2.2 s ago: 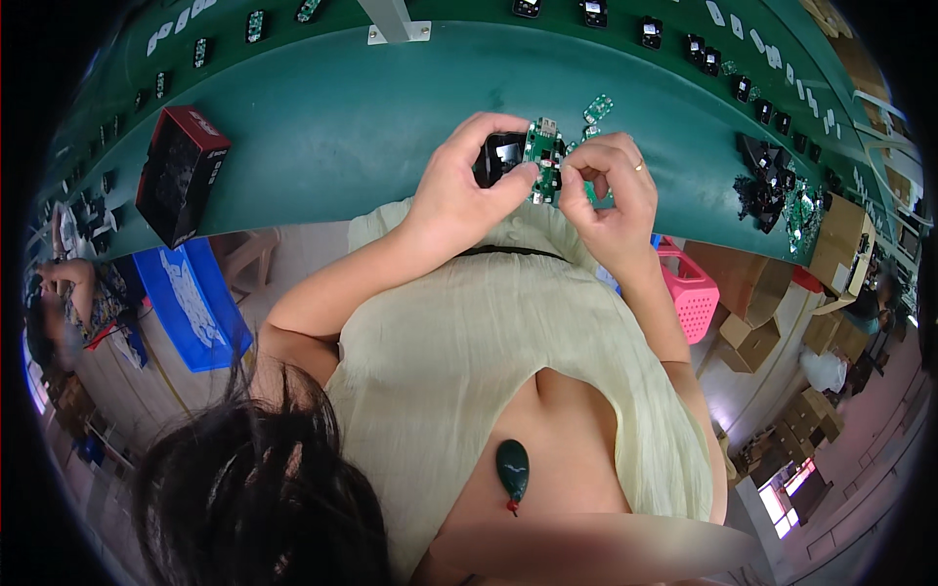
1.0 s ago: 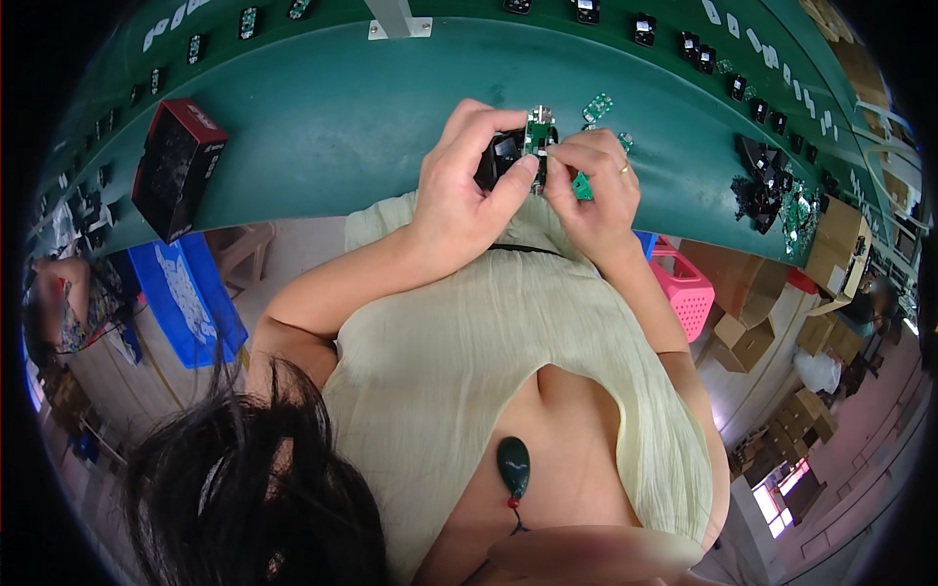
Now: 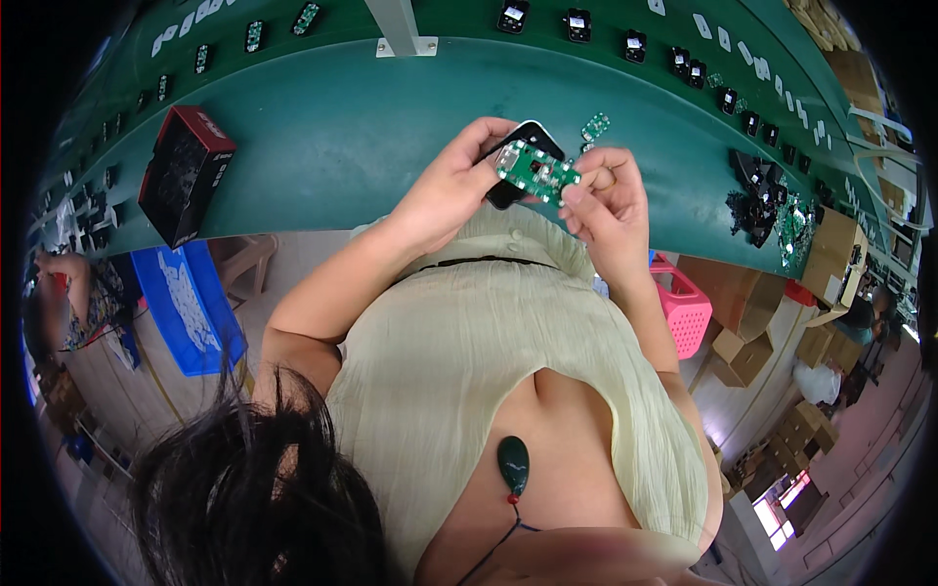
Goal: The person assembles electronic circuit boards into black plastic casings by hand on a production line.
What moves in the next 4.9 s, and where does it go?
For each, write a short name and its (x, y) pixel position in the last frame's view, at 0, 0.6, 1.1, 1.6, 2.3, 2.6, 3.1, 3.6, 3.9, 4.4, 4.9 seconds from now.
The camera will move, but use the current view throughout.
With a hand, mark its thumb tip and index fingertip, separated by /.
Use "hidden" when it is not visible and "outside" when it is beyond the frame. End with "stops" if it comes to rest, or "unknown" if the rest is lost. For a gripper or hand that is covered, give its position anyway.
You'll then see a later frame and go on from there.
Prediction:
black plastic casing: (522, 158) (535, 157) (541, 152) (528, 144) (540, 97) (544, 97) (540, 111) (544, 68) outside outside outside
green circuit board: (536, 171) (527, 200) (538, 167) (537, 141) (542, 96) (544, 96) (540, 110) (544, 69) outside outside outside
black plastic casing: (511, 16) (511, 16) (511, 16) (511, 16) (511, 16) (511, 16) (511, 16) (511, 16) (500, 26) (489, 36) (495, 134)
left hand: (523, 156)/(527, 130) (535, 169)/(536, 141) (520, 145)/(538, 132) (528, 153)/(527, 123) (526, 115)/(539, 105) (529, 121)/(540, 102) (531, 127)/(536, 107) (528, 88)/(525, 67) (470, 12)/(467, 15) (452, 30)/(448, 42) (484, 140)/(488, 129)
right hand: (564, 191)/(582, 164) (555, 217)/(541, 196) (552, 178)/(557, 167) (548, 171)/(549, 147) (541, 140)/(556, 97) (551, 138)/(554, 123) (546, 147)/(550, 121) (544, 96)/(551, 63) (520, 33)/(524, 29) (489, 51)/(500, 48) (517, 147)/(516, 141)

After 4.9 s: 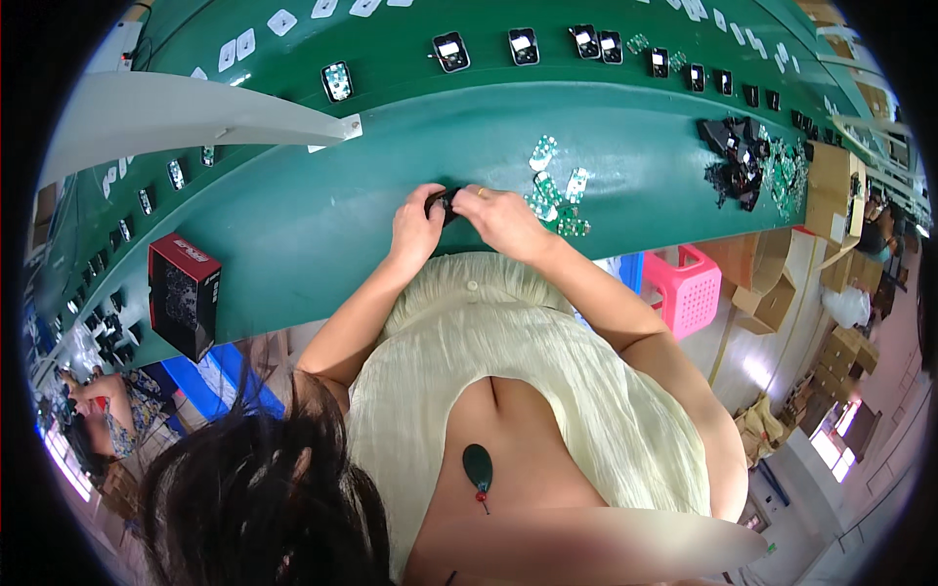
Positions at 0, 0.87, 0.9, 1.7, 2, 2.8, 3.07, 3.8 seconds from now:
black plastic casing: (443, 204) (459, 219) (460, 220) (457, 258) (464, 257) (464, 270) (469, 265) (454, 253)
green circuit board: (544, 151) (561, 152) (560, 156) (483, 233) (491, 229) (513, 246) (498, 248) (470, 281)
left hand: (440, 201)/(440, 187) (443, 206)/(454, 192) (444, 207)/(455, 193) (454, 223)/(467, 206) (466, 237)/(475, 210) (451, 238)/(467, 216) (469, 242)/(475, 214) (454, 246)/(453, 214)
right hand: (469, 206)/(467, 200) (552, 160)/(556, 153) (550, 166)/(555, 158) (514, 231)/(512, 223) (514, 235)/(520, 226) (536, 235)/(540, 225) (518, 249)/(524, 236) (481, 260)/(479, 255)

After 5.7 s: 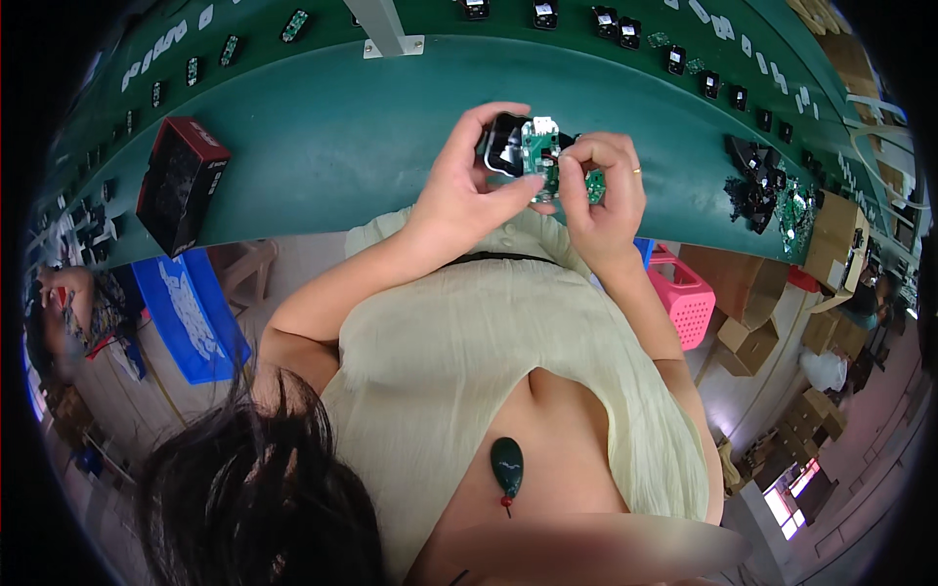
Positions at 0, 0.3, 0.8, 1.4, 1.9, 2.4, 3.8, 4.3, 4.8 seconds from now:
black plastic casing: (507, 145) (501, 147) (504, 153) (500, 146) (504, 150) (504, 152) (475, 119) (498, 169) (491, 150)
green circuit board: (541, 158) (536, 152) (538, 147) (536, 144) (537, 145) (539, 144) (513, 118) (523, 147) (492, 171)
left hand: (542, 178)/(526, 110) (530, 174)/(526, 108) (526, 172)/(535, 110) (528, 171)/(527, 105) (526, 172)/(528, 108) (526, 172)/(527, 111) (499, 134)/(475, 85) (496, 156)/(503, 110) (492, 149)/(506, 132)
right hand: (562, 158)/(575, 152) (558, 167)/(570, 161) (557, 165)/(568, 160) (559, 165)/(569, 154) (560, 168)/(566, 155) (561, 167)/(569, 158) (529, 140)/(550, 104) (555, 162)/(575, 131) (530, 201)/(529, 182)

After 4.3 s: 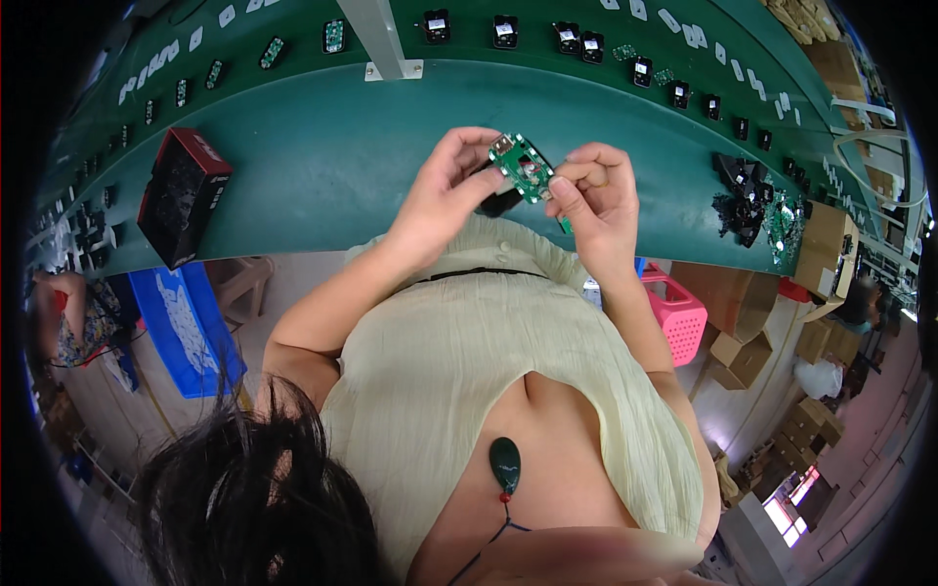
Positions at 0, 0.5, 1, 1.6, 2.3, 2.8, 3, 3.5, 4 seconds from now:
black plastic casing: (498, 188) (519, 168) (517, 170) (586, 159) (543, 147) (521, 111) (511, 93) (502, 39) (503, 25)
green circuit board: (522, 167) (507, 189) (510, 184) (568, 160) (532, 152) (515, 124) (507, 105) (505, 61) (503, 25)
black plastic casing: (435, 26) (435, 26) (435, 26) (435, 26) (435, 26) (435, 26) (435, 26) (435, 26) (456, 1)
black plastic casing: (504, 31) (504, 31) (504, 31) (504, 31) (504, 31) (504, 31) (504, 31) (485, 34) (471, 37)
black plastic casing: (567, 37) (567, 37) (567, 37) (567, 37) (567, 37) (567, 37) (567, 37) (567, 37) (539, 31)
black plastic casing: (591, 47) (591, 47) (591, 47) (591, 47) (591, 47) (591, 47) (591, 47) (591, 47) (566, 36)
left hand: (496, 175)/(504, 131) (493, 169)/(506, 152) (471, 164)/(483, 144) (524, 159)/(531, 125) (517, 153)/(516, 123) (508, 131)/(507, 112) (499, 109)/(497, 98) (428, 31)/(408, 7) (472, 26)/(460, 18)
right hand: (552, 181)/(571, 151) (529, 218)/(529, 199) (514, 203)/(517, 189) (565, 172)/(575, 165) (539, 164)/(561, 116) (521, 139)/(532, 104) (518, 115)/(522, 98) (499, 50)/(489, 50) (543, 54)/(553, 30)

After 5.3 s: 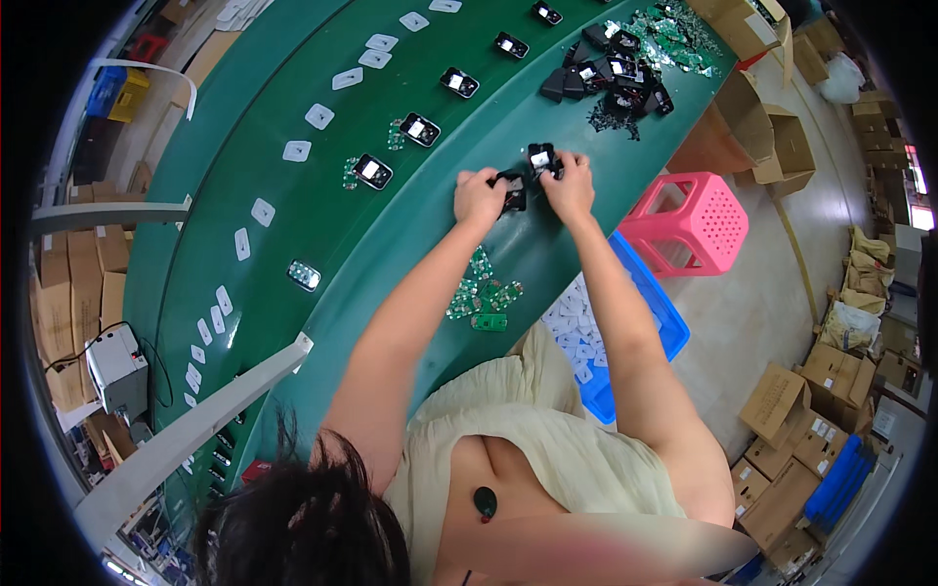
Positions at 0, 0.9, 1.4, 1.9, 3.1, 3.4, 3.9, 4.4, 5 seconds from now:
black plastic casing: (372, 173) (367, 180) (403, 155) (537, 126) stops
black plastic casing: (419, 129) (419, 129) (417, 123) (561, 101) hidden hidden hidden hidden hidden
black plastic casing: (459, 82) (448, 84) (409, 117) (556, 95) hidden hidden hidden hidden hidden
green circuit board: (352, 171) (352, 171) (352, 171) (352, 171) hidden hidden (357, 229) (426, 234) (454, 237)
left hand: (502, 180)/(494, 177) (369, 180)/(342, 183) (401, 159)/(392, 157) (518, 132)/(522, 127) (362, 184)/(343, 179) (365, 195)/(350, 192) (356, 220)/(329, 225) (436, 226)/(422, 231) (462, 241)/(455, 241)
right hand: (544, 172)/(555, 154) (449, 101)/(461, 78) (405, 140)/(420, 115) (552, 110)/(574, 93) (498, 245)/(496, 234) (492, 245)/(489, 238) (484, 275)/(488, 239) (471, 293)/(464, 263) (428, 160)/(424, 148)

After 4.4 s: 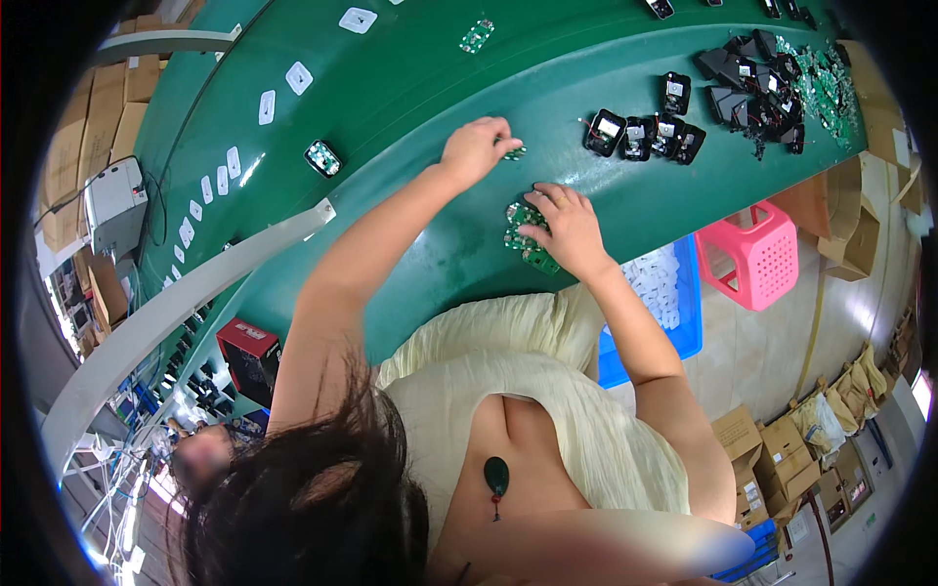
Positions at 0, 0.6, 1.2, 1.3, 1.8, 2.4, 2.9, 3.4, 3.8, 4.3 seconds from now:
black plastic casing: (660, 6) (660, 6) (660, 6) (660, 6) (642, 3) (499, 141) (466, 299) (418, 310) (437, 357) (405, 335)
green circuit board: (513, 151) (544, 167) (528, 196) (528, 196) (528, 196) hidden hidden hidden hidden hidden
green circuit board: (476, 35) (476, 35) (480, 65) (506, 66) (509, 131) (529, 222) (529, 222) (529, 222) (508, 307) (557, 311)
left hand: (518, 139)/(500, 138) (540, 167)/(532, 163) (521, 186)/(511, 162) (511, 140)/(491, 123) (508, 122)/(505, 125) (464, 138)/(486, 149) (451, 325)/(468, 278) (413, 341)/(422, 315) (425, 367)/(434, 341) (399, 340)/(412, 324)
right hand: (528, 227)/(534, 193) (540, 67)/(541, 52) (487, 66)/(490, 54) (513, 65)/(509, 59) (620, 17)/(652, 7) (521, 151)/(524, 137) (504, 253)/(485, 234) (496, 331)/(469, 324) (462, 377)/(458, 371) (496, 391)/(491, 380)

